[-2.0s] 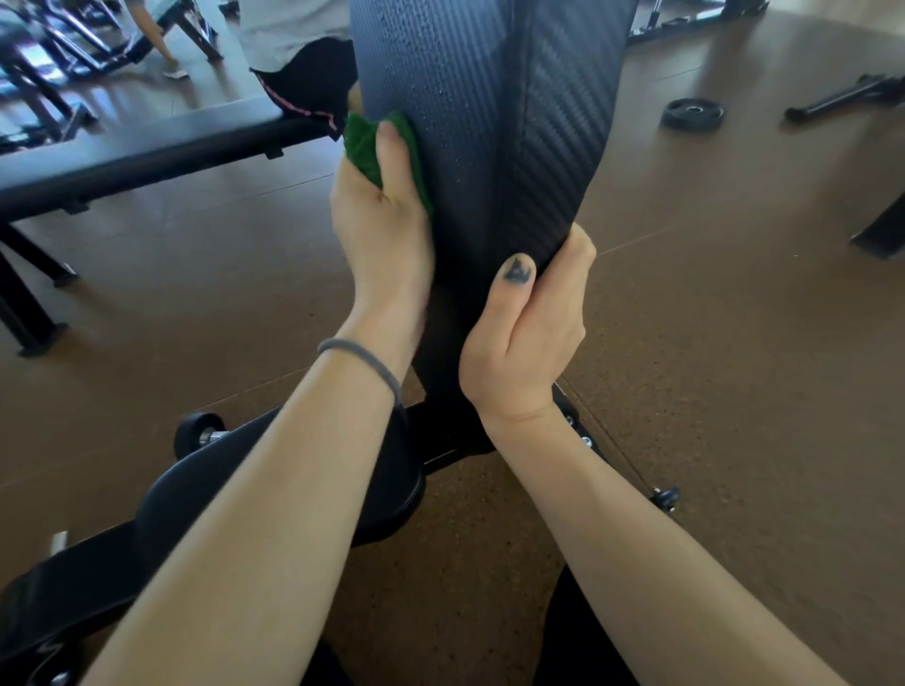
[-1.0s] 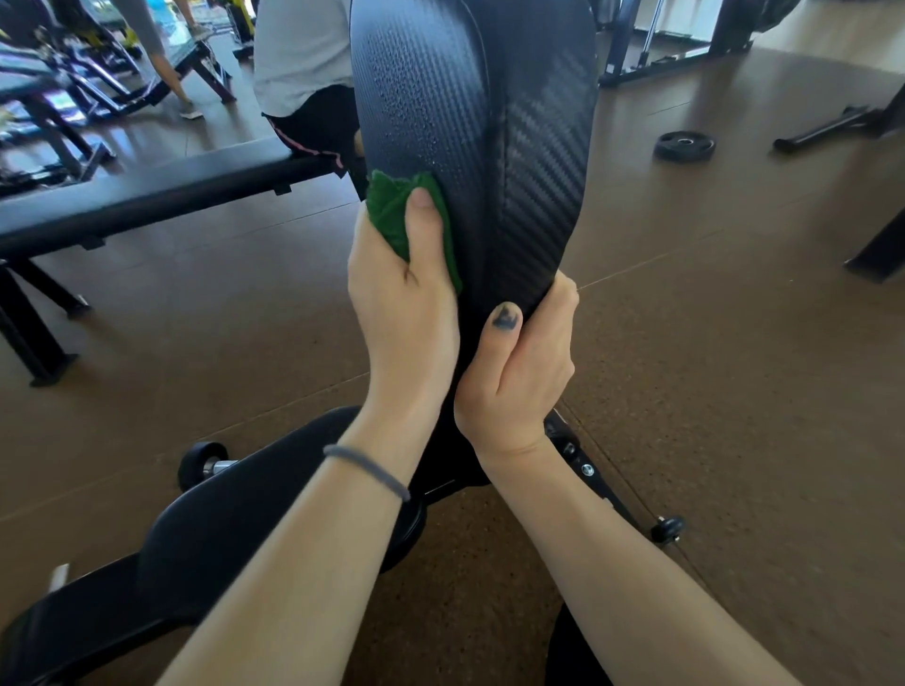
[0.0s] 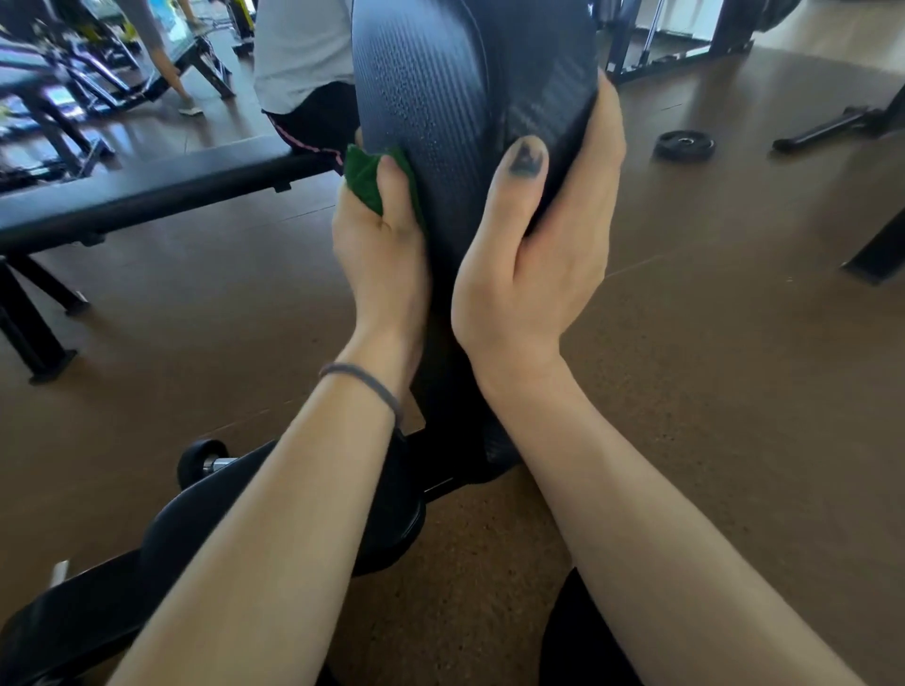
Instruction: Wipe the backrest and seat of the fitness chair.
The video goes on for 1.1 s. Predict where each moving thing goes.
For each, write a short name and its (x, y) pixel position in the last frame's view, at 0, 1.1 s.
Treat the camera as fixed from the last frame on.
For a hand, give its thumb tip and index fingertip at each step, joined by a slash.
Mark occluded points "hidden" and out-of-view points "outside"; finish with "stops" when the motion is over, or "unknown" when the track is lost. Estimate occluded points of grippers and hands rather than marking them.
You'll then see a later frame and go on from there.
green cleaning cloth: (379, 181) (387, 106)
left hand: (385, 156)/(393, 177) (397, 87)/(415, 121)

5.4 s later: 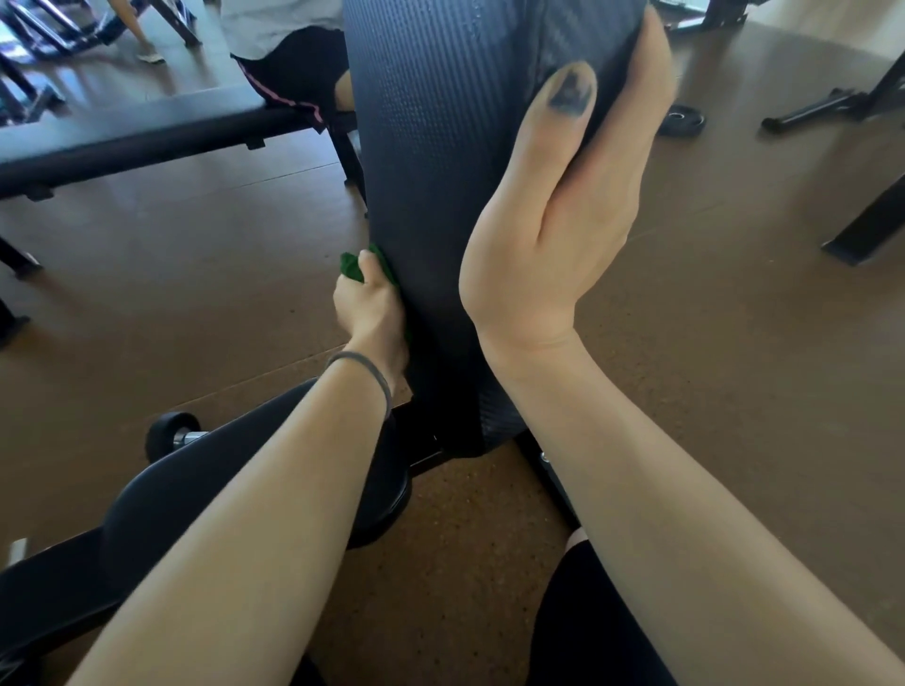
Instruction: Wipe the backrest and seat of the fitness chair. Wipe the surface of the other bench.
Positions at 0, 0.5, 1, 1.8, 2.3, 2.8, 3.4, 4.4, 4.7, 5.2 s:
green cleaning cloth: (365, 266) (361, 258) (327, 311) hidden hidden hidden outside outside outside outside
left hand: (362, 257)/(385, 279) (364, 241)/(384, 266) (268, 212)/(322, 268) unknown

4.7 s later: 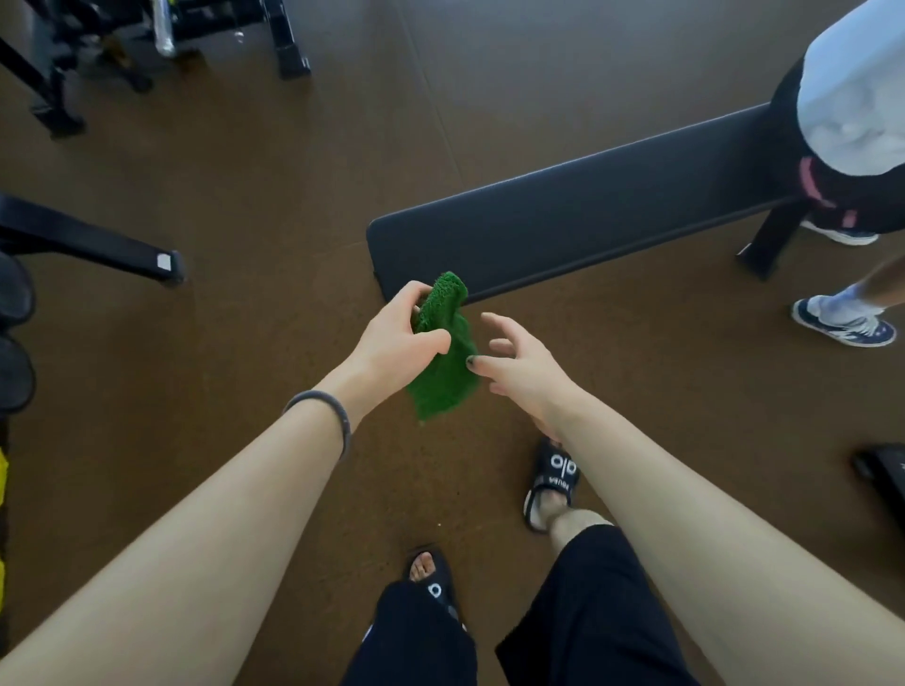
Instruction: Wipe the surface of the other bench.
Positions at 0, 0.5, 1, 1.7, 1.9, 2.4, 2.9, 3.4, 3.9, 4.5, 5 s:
green cleaning cloth: (443, 348) (452, 238) (462, 266) (442, 256) (448, 275) (448, 283) (439, 279) (422, 262) (403, 253) (402, 274) (406, 292)
left hand: (444, 335)/(450, 304) (452, 238)/(442, 222) (485, 291)/(465, 276) (457, 271)/(446, 248) (462, 294)/(453, 268) (455, 299)/(453, 277) (446, 284)/(442, 264) (432, 268)/(427, 252) (415, 260)/(407, 246) (408, 289)/(400, 274) (414, 309)/(402, 290)
right hand: (470, 359)/(478, 313) (493, 265)/(493, 244) (491, 269)/(491, 252) stops

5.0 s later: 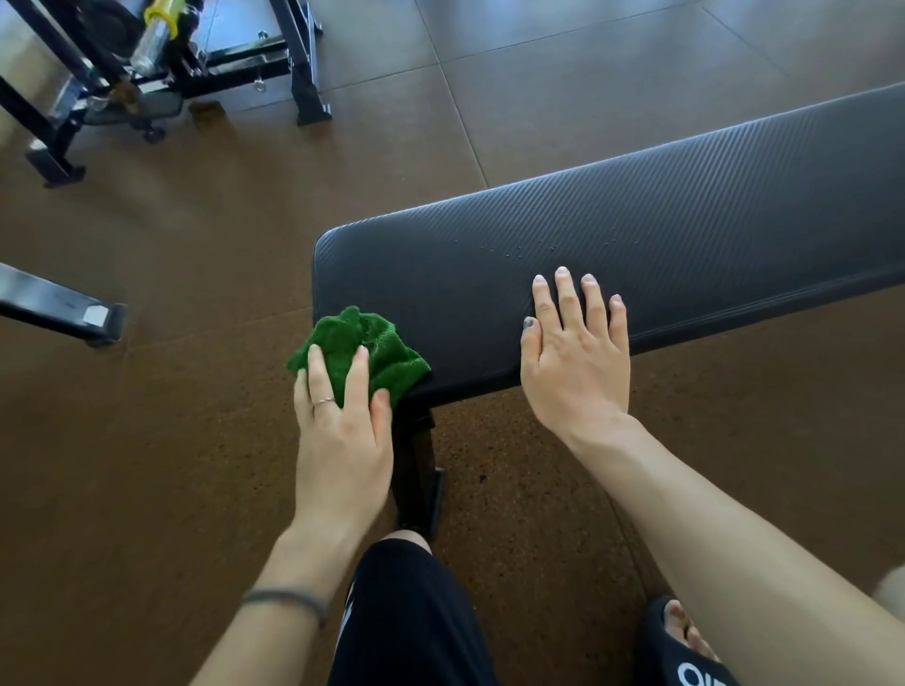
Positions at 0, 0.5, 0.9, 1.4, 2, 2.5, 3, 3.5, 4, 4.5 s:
green cleaning cloth: (361, 356) (432, 340) (461, 331) (472, 282) (467, 268) (510, 265) (549, 257) (579, 250) (607, 238) (620, 198)
left hand: (375, 394)/(357, 354) (456, 362)/(459, 320) (482, 346)/(481, 305) (495, 303)/(488, 274) (490, 291)/(487, 264) (538, 273)/(537, 242) (574, 278)/(572, 247) (607, 264)/(602, 232) (635, 264)/(627, 232) (643, 226)/(635, 198)
right hand: (536, 317)/(549, 276) (538, 317)/(548, 276) (547, 294)/(546, 259) (549, 275)/(547, 241) (553, 271)/(549, 241) (617, 241)/(618, 220) (634, 231)/(625, 220) (681, 220)/(672, 214) (689, 216)/(678, 211) (718, 210)/(703, 208)

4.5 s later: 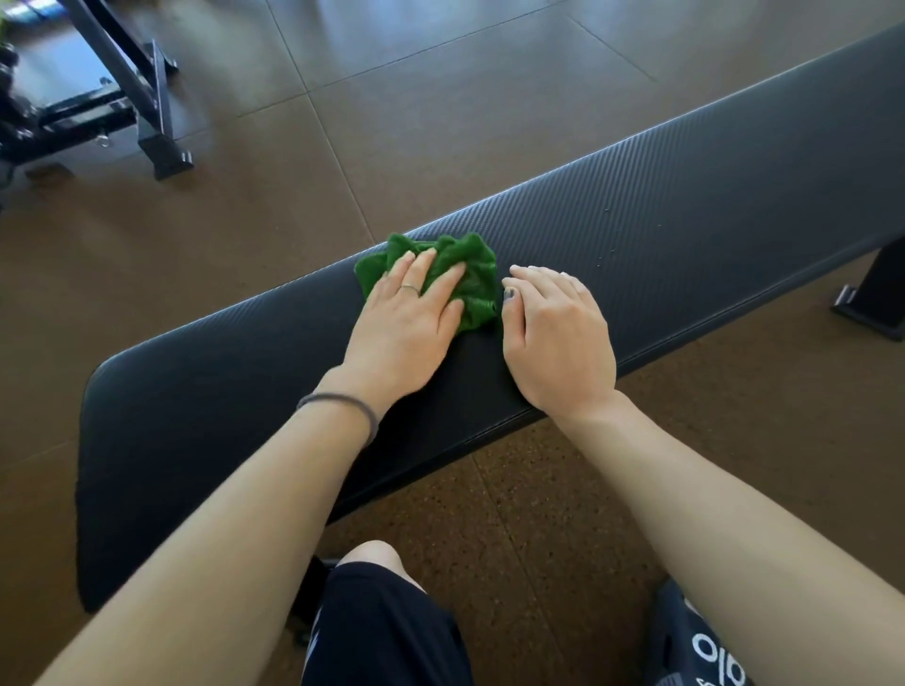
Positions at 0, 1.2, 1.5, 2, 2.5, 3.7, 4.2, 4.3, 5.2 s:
green cleaning cloth: (430, 279) (439, 385) (465, 313) (535, 304) (574, 318) (560, 191) (585, 168) (589, 167) (651, 201)
left hand: (454, 309)/(450, 271) (462, 419)/(463, 367) (499, 342)/(488, 296) (572, 341)/(548, 298) (611, 351)/(591, 304) (586, 209)/(577, 182) (608, 180)/(599, 158) (615, 181)/(603, 159) (687, 227)/(683, 195)
right hand: (519, 289)/(516, 278) (523, 288)/(520, 278) (578, 252)/(572, 267) (624, 239)/(607, 247) (651, 226)/(634, 231) (662, 217)/(643, 221) (736, 184)/(712, 202) (743, 182)/(715, 201) (750, 176)/(722, 197)

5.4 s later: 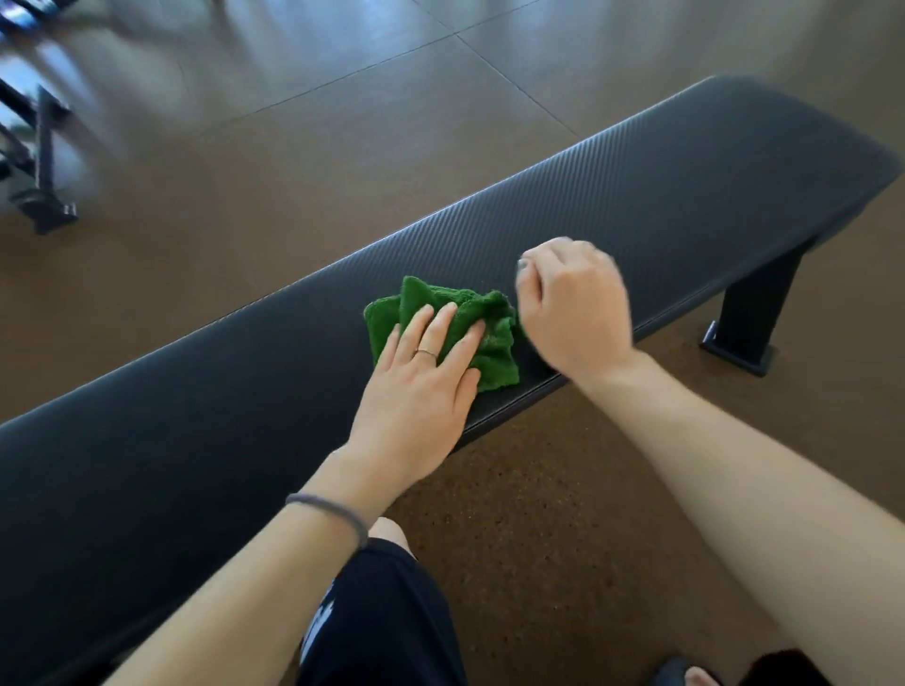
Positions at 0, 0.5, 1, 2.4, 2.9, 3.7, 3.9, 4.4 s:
green cleaning cloth: (443, 335) (482, 288) (485, 245) (562, 248) (580, 250) (649, 263) (569, 322) (605, 300)
left hand: (469, 355)/(471, 310) (515, 304)/(504, 264) (522, 276)/(511, 243) (593, 289)/(589, 251) (612, 277)/(599, 241) (668, 307)/(669, 254) (573, 367)/(591, 316) (616, 345)/(630, 292)
right hand: (541, 254)/(539, 267) (566, 246)/(558, 259) (579, 241)/(564, 255) (647, 211)/(631, 229) (671, 197)/(655, 220) (741, 166)/(712, 187) (736, 175)/(711, 189) (734, 171)/(709, 190)

